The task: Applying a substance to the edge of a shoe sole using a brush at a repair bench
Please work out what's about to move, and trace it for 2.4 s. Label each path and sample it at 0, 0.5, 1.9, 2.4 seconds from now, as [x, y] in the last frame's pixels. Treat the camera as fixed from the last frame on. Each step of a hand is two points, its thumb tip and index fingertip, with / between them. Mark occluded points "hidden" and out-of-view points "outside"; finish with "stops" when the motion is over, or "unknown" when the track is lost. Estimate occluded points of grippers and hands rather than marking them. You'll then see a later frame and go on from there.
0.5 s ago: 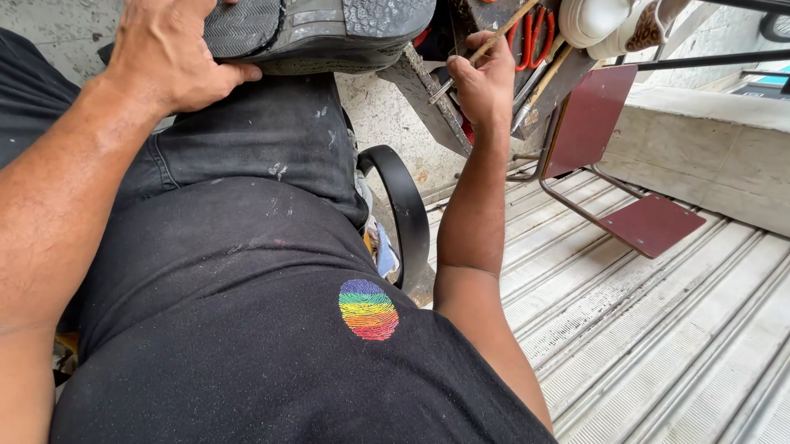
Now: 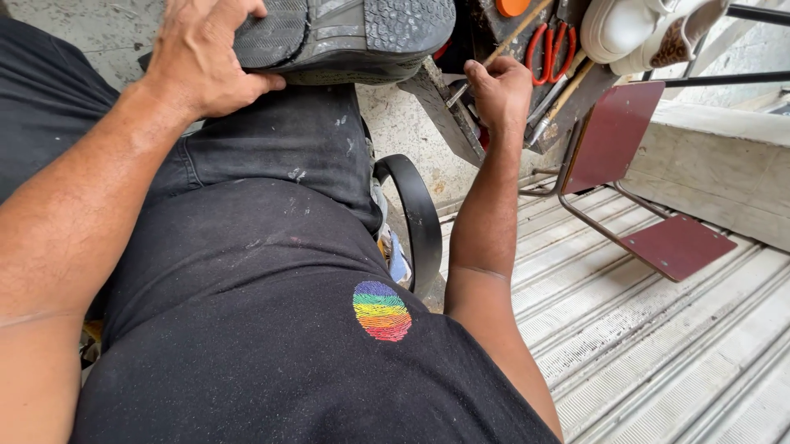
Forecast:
left hand: [282, 85]/[260, 14] [283, 84]/[264, 17] [286, 96]/[273, 21] [287, 98]/[272, 24]
right hand: [469, 63]/[476, 77] [487, 50]/[502, 50] [422, 39]/[434, 1] [415, 46]/[433, 0]

